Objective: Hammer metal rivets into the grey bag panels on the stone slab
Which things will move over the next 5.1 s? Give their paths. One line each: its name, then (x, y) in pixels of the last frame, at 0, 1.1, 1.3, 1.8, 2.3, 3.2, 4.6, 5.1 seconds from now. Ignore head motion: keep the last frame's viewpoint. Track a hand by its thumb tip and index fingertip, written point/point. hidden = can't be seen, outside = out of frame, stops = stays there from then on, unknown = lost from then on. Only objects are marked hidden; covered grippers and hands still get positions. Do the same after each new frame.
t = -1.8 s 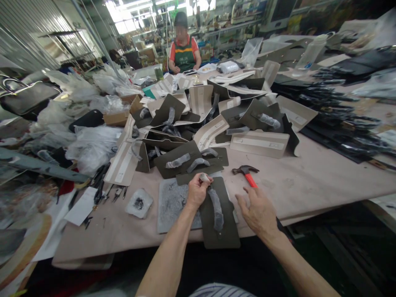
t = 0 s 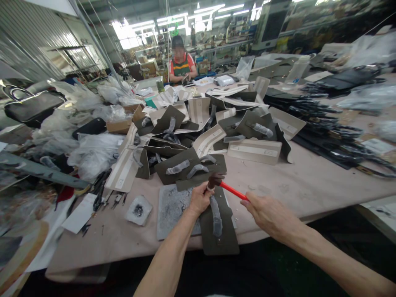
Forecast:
red and black claw hammer: (238, 194) (254, 201) (256, 202) (256, 202) (256, 202) (256, 202) (257, 195) (279, 171)
metal rivet punch: (210, 191) (192, 190) (189, 191) (189, 191) (189, 191) (207, 184) (214, 187) (213, 187)
grey bag panel with wrapped handle: (218, 220) (211, 171) (110, 220) hidden hidden hidden hidden hidden
grey bag panel with wrapped handle: (178, 167) (178, 167) (178, 167) (205, 164) (228, 161) (216, 220) (222, 220) (223, 218)
left hand: (212, 190)/(214, 189) (195, 192)/(195, 190) (195, 192)/(194, 190) unknown
right hand: (240, 199)/(248, 206) (223, 170)/(218, 169) (145, 235)/(149, 225) unknown

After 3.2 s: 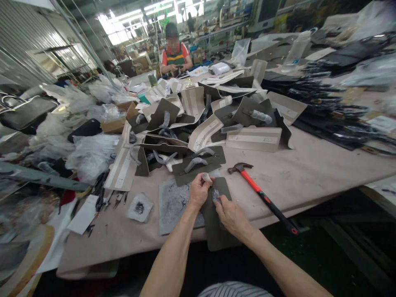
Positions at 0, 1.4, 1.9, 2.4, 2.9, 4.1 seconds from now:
red and black claw hammer: (259, 192) (257, 186) (276, 159) (243, 189) (247, 173) (247, 173)
metal rivet punch: (206, 178) (213, 181) (213, 181) (214, 185) (213, 182) (204, 179)
left hand: (213, 181)/(211, 178) (216, 185)/(218, 183) (216, 185)/(218, 184) (216, 186)/(218, 184) (217, 186)/(218, 184) (210, 181)/(208, 177)
right hand: (217, 202)/(218, 204) (254, 185)/(256, 191) (261, 183)/(267, 190) (251, 195)/(259, 201) (245, 196)/(238, 183) (214, 203)/(218, 202)

